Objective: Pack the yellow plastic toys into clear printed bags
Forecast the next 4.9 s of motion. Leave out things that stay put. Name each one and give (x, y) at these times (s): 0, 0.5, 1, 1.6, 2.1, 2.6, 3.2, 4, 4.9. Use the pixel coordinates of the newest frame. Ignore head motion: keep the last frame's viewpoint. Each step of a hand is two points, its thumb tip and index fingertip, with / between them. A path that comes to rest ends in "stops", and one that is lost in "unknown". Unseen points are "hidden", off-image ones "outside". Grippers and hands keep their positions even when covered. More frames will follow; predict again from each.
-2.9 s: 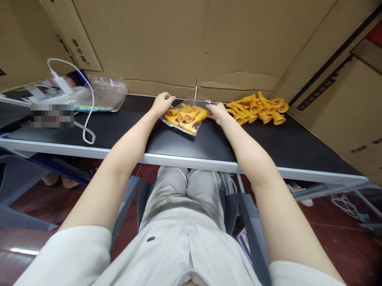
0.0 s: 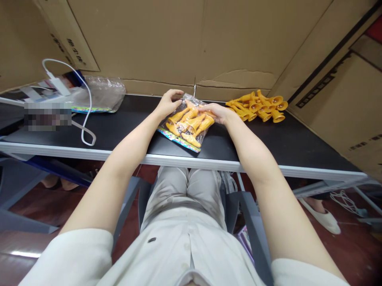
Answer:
clear printed bag full of yellow toys: (187, 125) (255, 75) (260, 82) (266, 91) (267, 99) (269, 107) (269, 109) stops
pile of yellow plastic toys: (257, 106) (257, 106) (257, 106) (227, 106) (224, 103) stops
left hand: (179, 103)/(183, 95) (169, 103)/(173, 96) (172, 107)/(177, 100) (173, 109)/(177, 102) (173, 110)/(176, 102) (172, 110)/(177, 102) (172, 110)/(175, 103) (140, 107)/(124, 100) (134, 96)/(123, 105)
right hand: (196, 111)/(194, 111) (263, 77)/(261, 75) unknown

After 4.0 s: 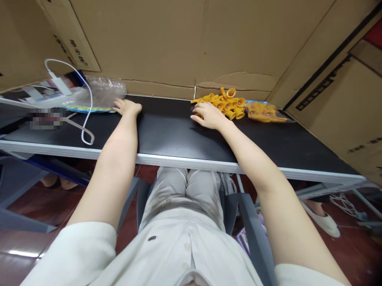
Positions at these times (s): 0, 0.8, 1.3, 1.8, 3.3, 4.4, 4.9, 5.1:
clear printed bag: (101, 95) (104, 97) (104, 97) (113, 94) (173, 105) (170, 106) (163, 107) (162, 106)
left hand: (140, 107)/(125, 100) (135, 96)/(124, 105) (136, 107)/(127, 105) (150, 101)/(146, 99) (160, 113)/(158, 112) (158, 110)/(153, 106) (171, 106)/(170, 104) (178, 116)/(176, 111)
right hand: (192, 116)/(191, 114) (201, 121)/(201, 116) (201, 121)/(201, 119) (202, 121)/(201, 119) (199, 117)/(203, 114) unknown

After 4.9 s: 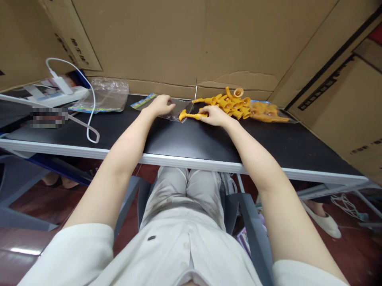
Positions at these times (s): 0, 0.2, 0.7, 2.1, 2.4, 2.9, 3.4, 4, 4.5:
clear printed bag: (164, 106) (163, 105) (161, 106) (180, 111) (185, 104) (182, 109) (181, 111) (177, 108) (176, 108)
yellow plastic toy horn: (193, 116) (195, 115) (197, 112) (187, 112) (186, 102) (178, 110) (175, 112) (165, 111) (165, 110)
left hand: (172, 105)/(171, 104) (179, 115)/(177, 111) (182, 113)/(183, 113) (159, 103)/(162, 105) (161, 110)/(167, 108) (161, 109)/(166, 104) (161, 105)/(166, 102) (158, 110)/(155, 103) (160, 108)/(157, 104)
right hand: (195, 119)/(197, 117) (199, 116)/(202, 117) (201, 114)/(201, 114) (193, 116)/(193, 113) (196, 109)/(192, 103) (184, 115)/(184, 113) (181, 119)/(181, 112) (207, 101)/(203, 100) (205, 103)/(211, 98)

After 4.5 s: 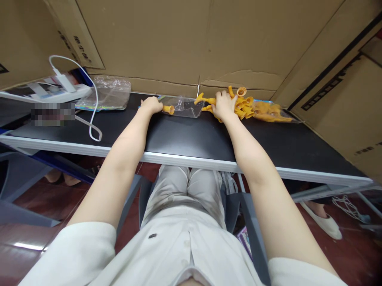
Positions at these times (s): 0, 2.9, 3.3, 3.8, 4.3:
yellow plastic toy horn: (167, 109) (177, 113) (175, 113) (168, 110) (167, 110)
yellow plastic toy horn: (206, 100) (181, 104) (179, 104) (172, 102) (171, 102)
left hand: (162, 107)/(159, 103) (172, 110)/(178, 104) (169, 107)/(169, 103) (163, 103)/(160, 96) (162, 104)/(162, 99)
right hand: (207, 102)/(213, 97) (188, 112)/(186, 103) (200, 111)/(199, 103) (211, 116)/(203, 106) (213, 113)/(210, 105)

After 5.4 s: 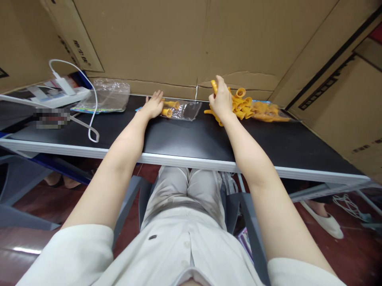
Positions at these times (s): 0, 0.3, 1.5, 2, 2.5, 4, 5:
yellow plastic toy horn: (165, 112) (167, 113) (171, 119) (170, 119) (170, 118) (172, 117) (173, 116)
yellow plastic toy horn: (171, 104) (172, 105) (178, 109) (179, 111) (175, 109) (174, 106) (175, 106)
yellow plastic toy horn: (215, 89) (204, 102) (192, 109) (191, 110) (188, 109) (181, 109) (182, 108)
left hand: (162, 102)/(163, 92) (167, 104)/(167, 94) (175, 110)/(174, 104) (176, 113)/(178, 107) (166, 102)/(168, 107) (168, 100)/(171, 103) (172, 104)/(171, 101)
right hand: (214, 96)/(214, 77) (204, 96)/(204, 83) (200, 114)/(199, 113) (200, 113)/(199, 111) (199, 112)/(197, 112) (193, 116)/(189, 111) (210, 118)/(209, 107)

